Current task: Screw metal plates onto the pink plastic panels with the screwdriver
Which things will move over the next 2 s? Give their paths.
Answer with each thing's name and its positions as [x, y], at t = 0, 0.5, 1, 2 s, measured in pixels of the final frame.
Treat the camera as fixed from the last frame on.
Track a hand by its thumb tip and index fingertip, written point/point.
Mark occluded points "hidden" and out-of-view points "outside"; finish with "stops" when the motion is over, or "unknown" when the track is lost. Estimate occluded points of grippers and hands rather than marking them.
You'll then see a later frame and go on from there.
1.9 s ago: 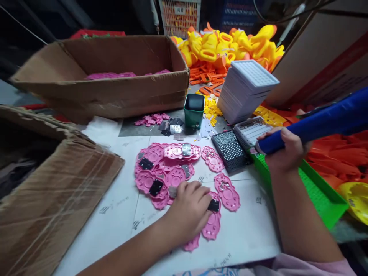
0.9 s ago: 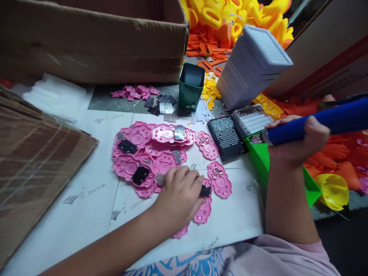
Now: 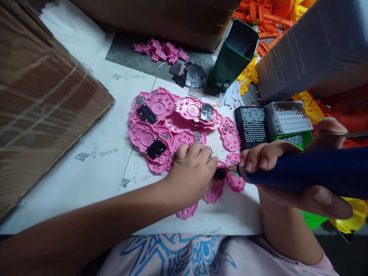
blue electric screwdriver: [305, 172] [290, 183] [292, 185] [362, 137]
left hand: [209, 172]/[212, 163] [210, 172]/[214, 165] [210, 171]/[212, 165] [213, 185]/[214, 169]
right hand: [313, 194]/[329, 128] [296, 209]/[278, 156] [292, 213]/[311, 139] [365, 133]/outside

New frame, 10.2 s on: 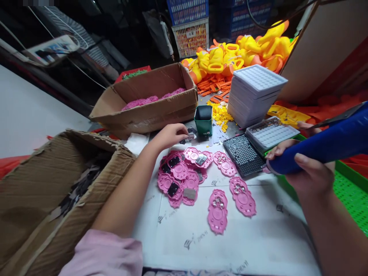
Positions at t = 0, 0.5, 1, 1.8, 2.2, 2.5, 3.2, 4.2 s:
blue electric screwdriver: [322, 148] [316, 148] [327, 143] [322, 145] [351, 129] [348, 131] [315, 145] [348, 133]
grey metal plate: [189, 136] [203, 182] [210, 189] [221, 200] stops
left hand: [188, 136]/[187, 136] [206, 183]/[214, 183] [224, 201]/[230, 210] [220, 203]/[221, 205] stops
right hand: [291, 153]/[294, 127] [292, 155]/[297, 125] [292, 154]/[300, 120] [291, 153]/[300, 125] [288, 153]/[290, 129] [288, 153]/[287, 132] [286, 154]/[294, 125] [287, 154]/[286, 130]

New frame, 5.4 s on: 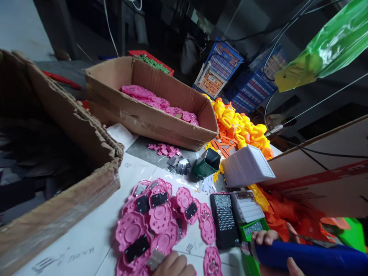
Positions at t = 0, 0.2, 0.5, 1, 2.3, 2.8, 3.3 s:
blue electric screwdriver: [311, 258] [314, 262] [323, 261] [332, 264] [307, 246] [300, 244] [294, 237]
right hand: [291, 257]/[288, 227] [291, 256]/[289, 227] [292, 256]/[291, 225] [299, 256]/[296, 222] [289, 239]/[290, 216] [287, 239]/[288, 218] [283, 236]/[277, 220]

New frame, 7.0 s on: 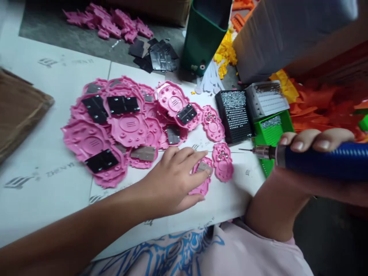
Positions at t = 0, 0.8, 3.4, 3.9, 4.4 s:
blue electric screwdriver: [319, 159] [338, 119] hidden hidden hidden
left hand: [203, 193]/[208, 173] [198, 199]/[211, 175] [200, 198]/[204, 176] [201, 193]/[203, 176] [203, 198]/[208, 170]
right hand: outside/[316, 151] [343, 111]/[317, 112] unknown

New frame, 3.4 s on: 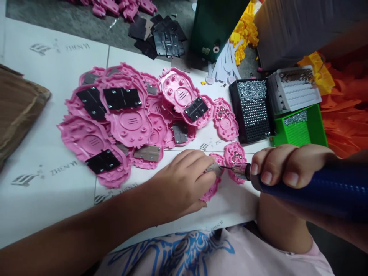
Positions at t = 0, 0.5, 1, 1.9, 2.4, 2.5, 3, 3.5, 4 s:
blue electric screwdriver: hidden hidden hidden outside outside outside [322, 181] [304, 186] [294, 183]
pink plastic panel: [212, 180] [212, 179] [210, 176] [209, 165] [210, 170] [210, 168] [213, 170] stops
left hand: [206, 200]/[211, 178] [208, 195]/[211, 178] [209, 200]/[216, 171] [198, 184]/[220, 172] [208, 180]/[214, 161] [209, 178]/[213, 160] [207, 178]/[211, 162] [206, 174]/[216, 157] [206, 175]/[214, 159]

